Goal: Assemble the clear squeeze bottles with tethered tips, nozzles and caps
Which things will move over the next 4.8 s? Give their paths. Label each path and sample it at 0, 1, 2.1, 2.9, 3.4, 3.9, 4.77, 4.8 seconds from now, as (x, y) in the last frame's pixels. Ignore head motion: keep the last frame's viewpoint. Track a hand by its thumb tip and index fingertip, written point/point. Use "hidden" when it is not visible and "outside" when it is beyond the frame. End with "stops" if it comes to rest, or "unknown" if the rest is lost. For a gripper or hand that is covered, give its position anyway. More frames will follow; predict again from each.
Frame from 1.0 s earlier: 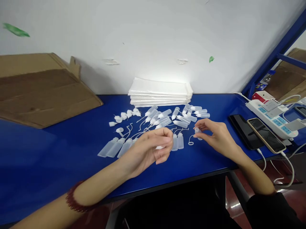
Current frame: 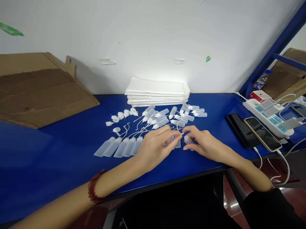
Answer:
clear squeeze bottle: (189, 142) (189, 139) (183, 145) (189, 139) (188, 141) (184, 146) (187, 148) (187, 148)
white nozzle cap: hidden hidden hidden (162, 128) (174, 135) (177, 135) (180, 140) (180, 140)
thin white tether with tip cover: (179, 130) (184, 128) (185, 129) (184, 121) (178, 125) (170, 131) (174, 131) (174, 132)
left hand: (179, 136)/(181, 136) (181, 143)/(190, 135) (184, 146)/(183, 136) (164, 127)/(167, 121) (176, 131)/(172, 133) (182, 136)/(182, 131) (180, 140)/(183, 141) (181, 139)/(182, 141)
right hand: (183, 147)/(180, 133) (182, 142)/(182, 133) (182, 143)/(178, 143) (185, 131)/(179, 138) (184, 134)/(181, 136) (180, 141)/(173, 139) (180, 143)/(179, 150) (180, 144)/(178, 149)

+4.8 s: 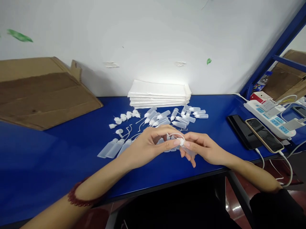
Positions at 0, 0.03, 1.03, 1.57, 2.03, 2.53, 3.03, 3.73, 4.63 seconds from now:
white nozzle cap: (181, 142) (181, 142) (181, 146) (180, 149) (182, 154) (183, 149) (183, 149) (183, 150) (186, 152)
thin white tether with tip cover: (175, 133) (176, 134) (175, 154) (174, 160) (181, 166) (189, 163) (186, 156) (187, 147) (187, 147)
left hand: (182, 141)/(185, 142) (182, 141)/(184, 142) (181, 148)/(186, 148) (184, 153)/(186, 154) (185, 154)/(188, 157) (184, 151)/(190, 149) (182, 150)/(189, 149) (183, 150)/(188, 149) (184, 150)/(180, 161)
right hand: (182, 145)/(181, 152) (182, 145)/(180, 150) (184, 141)/(182, 139) (182, 145)/(182, 141) (178, 148)/(180, 142) (180, 143)/(182, 141) (184, 143)/(183, 141) (184, 144)/(180, 147) (182, 141)/(182, 150)

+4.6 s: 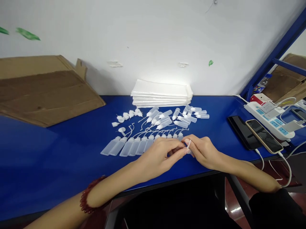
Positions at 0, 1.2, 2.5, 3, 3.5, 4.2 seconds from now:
clear squeeze bottle: (190, 150) (190, 150) (167, 116) stops
clear squeeze bottle with tether: (180, 137) (180, 137) (181, 141) (186, 148) (183, 148) (186, 140)
white nozzle cap: (122, 130) (122, 130) hidden hidden (125, 123) (172, 141)
left hand: (186, 147)/(182, 159) (188, 155)/(186, 152) (135, 117)/(137, 119) unknown
right hand: (185, 139)/(183, 148) (184, 138)/(187, 149) (179, 153)/(177, 142) (189, 153)/(182, 147) (185, 165)/(177, 141) (181, 154)/(177, 133)

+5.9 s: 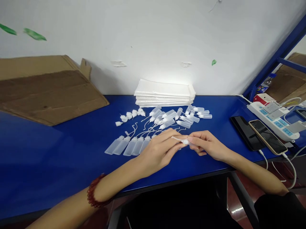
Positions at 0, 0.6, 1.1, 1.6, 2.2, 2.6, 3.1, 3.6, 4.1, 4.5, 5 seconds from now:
clear squeeze bottle with tether: (192, 142) (193, 148) (197, 146) (197, 143) (197, 143) (194, 143) (186, 141) (162, 113) (161, 111) stops
white nozzle cap: (185, 142) (186, 147) (187, 148) (186, 144) (186, 145) (184, 143) (179, 140) (155, 115) (159, 115) stops
clear squeeze bottle with tether: (179, 144) (179, 144) (179, 144) (179, 144) (179, 144) (179, 144) (179, 144) (179, 143) (181, 143) (182, 140) (187, 142)
left hand: (183, 144)/(190, 142) (188, 150)/(178, 163) (185, 145)/(180, 160) (185, 146)/(185, 148) (183, 147)/(187, 148) (185, 145)/(177, 161) (178, 140)/(178, 148) (158, 117)/(158, 116) (131, 108)/(134, 107) (141, 116)/(148, 115) (141, 119)/(142, 121)
right hand: (187, 138)/(190, 148) (184, 147)/(187, 156) (185, 149)/(187, 154) (186, 147)/(189, 147) (190, 142)/(189, 146) (191, 147)/(184, 144) (186, 139)/(185, 147) (176, 151)/(173, 142) (180, 149)/(178, 144) (183, 148)/(183, 148) (188, 144)/(184, 143)

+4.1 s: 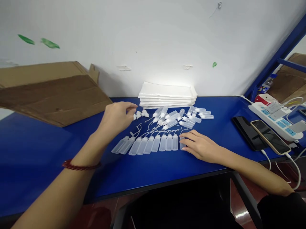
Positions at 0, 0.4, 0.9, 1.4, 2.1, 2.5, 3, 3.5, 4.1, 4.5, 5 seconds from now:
clear squeeze bottle with tether: (183, 142) (184, 140) (189, 142) (192, 138) (195, 132) (193, 139) (196, 142) (196, 145) (196, 143) (195, 146) (193, 139)
white nozzle cap: (146, 115) (146, 116) (143, 118) (168, 123) (187, 162) (182, 136) (184, 143) (185, 146) (185, 144) (185, 146) (182, 141)
left hand: (135, 110)/(138, 108) (144, 117)/(151, 116) (144, 121)/(145, 122) (171, 124)/(167, 126) (188, 162)/(187, 163) (183, 139)/(183, 139) (185, 147)/(181, 147) (184, 150)/(186, 150) (187, 145)/(187, 150) (187, 150)/(190, 149) (183, 144)/(181, 141)
right hand: (183, 149)/(180, 144) (185, 148)/(185, 148) (190, 144)/(186, 143) (192, 140)/(187, 138) (192, 135)/(194, 130) (190, 142)/(187, 140) (192, 146)/(188, 138) (191, 144)/(189, 127) (191, 147)/(190, 136) (189, 144)/(189, 125) (191, 140)/(187, 139)

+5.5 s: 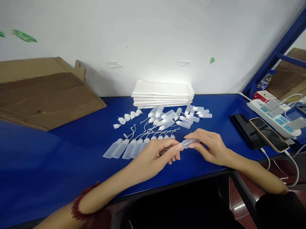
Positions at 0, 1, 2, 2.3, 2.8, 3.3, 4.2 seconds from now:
clear squeeze bottle with tether: (190, 143) (187, 146) (188, 147) (174, 123) (172, 120) stops
white nozzle cap: (181, 146) (180, 150) (182, 151) (167, 127) (165, 123) stops
clear squeeze bottle with tether: (173, 137) (173, 137) (173, 137) (173, 137) (173, 137) (171, 145) (177, 141)
left hand: (182, 145)/(179, 161) (181, 151)/(179, 154) (183, 150)/(180, 154) (168, 130)/(164, 132) (147, 114)/(150, 111) (107, 123)/(108, 122) (132, 124)/(114, 129)
right hand: (191, 146)/(183, 141) (186, 138)/(187, 148) (188, 138)/(188, 149) (193, 131)/(189, 127) (185, 142)/(182, 135) (175, 158)/(168, 152) (177, 151)/(176, 150)

